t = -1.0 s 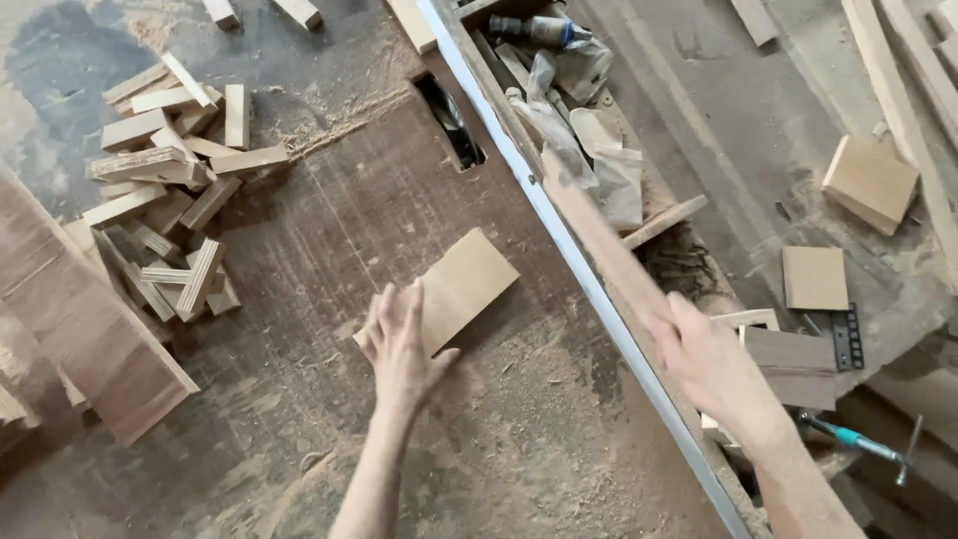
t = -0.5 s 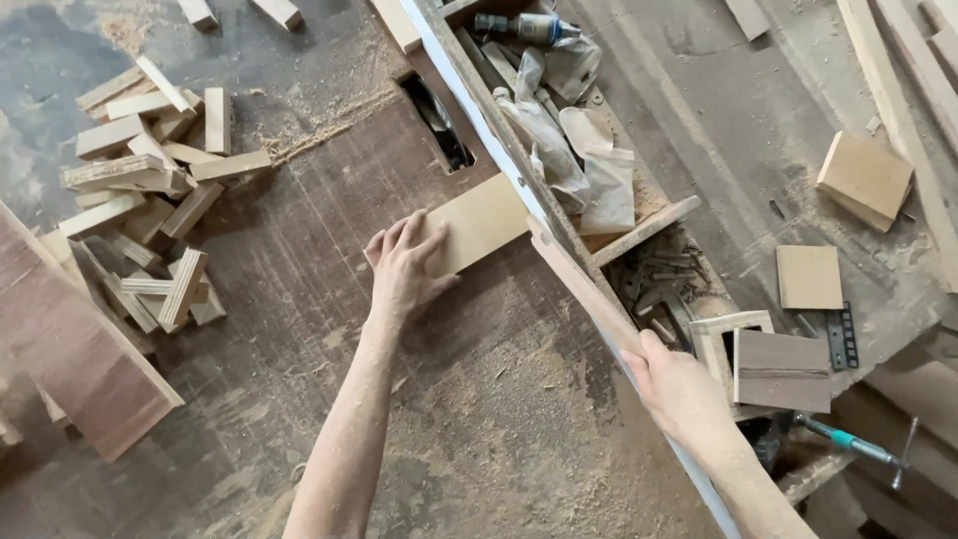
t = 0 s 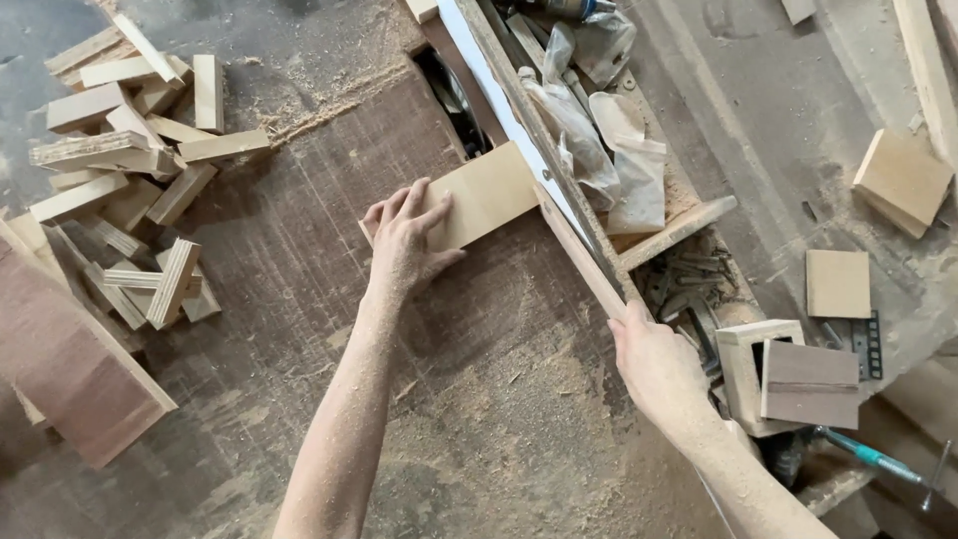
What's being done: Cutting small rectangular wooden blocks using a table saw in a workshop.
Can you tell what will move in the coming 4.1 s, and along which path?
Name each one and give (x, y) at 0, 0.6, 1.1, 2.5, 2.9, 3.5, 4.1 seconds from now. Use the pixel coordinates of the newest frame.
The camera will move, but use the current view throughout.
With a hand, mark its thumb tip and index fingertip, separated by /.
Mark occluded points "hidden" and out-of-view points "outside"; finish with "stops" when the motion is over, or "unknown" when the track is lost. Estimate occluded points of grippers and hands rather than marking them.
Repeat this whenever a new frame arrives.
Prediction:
light plywood board: (461, 205) (446, 179) (439, 167) (466, 232) (470, 222) (443, 166) (404, 110)
long wooden push stick: (584, 260) (570, 247) (560, 219) (535, 90) (598, 288) (559, 220) (515, 143)
left hand: (457, 259)/(448, 200) (448, 234)/(437, 177) (439, 224)/(431, 164) (448, 295)/(435, 245) (451, 279)/(441, 232) (425, 227)/(414, 183) (387, 167)/(377, 121)
right hand: (610, 329)/(632, 331) (600, 315)/(622, 319) (590, 286)/(612, 291) (571, 167)/(588, 187) (636, 354)/(655, 360) (584, 287)/(606, 290) (547, 207)/(567, 213)

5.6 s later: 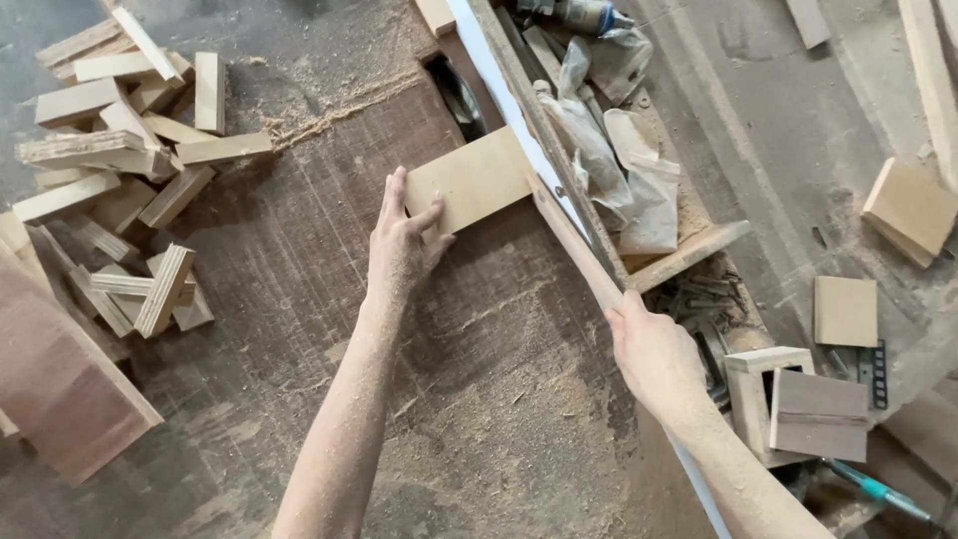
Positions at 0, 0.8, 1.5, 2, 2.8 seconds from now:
light plywood board: (467, 181) (448, 217) (513, 248) (470, 167) (448, 205)
long wooden push stick: (578, 249) (506, 104) (617, 320) (573, 234) (500, 90)
left hand: (449, 241)/(444, 204) (435, 270)/(425, 226) (494, 297)/(493, 273) (459, 220)/(454, 195) (435, 257)/(434, 233)
right hand: (609, 315)/(627, 308) (539, 158)/(556, 158) (653, 390)/(672, 393) (601, 304)/(623, 307) (532, 149)/(551, 150)

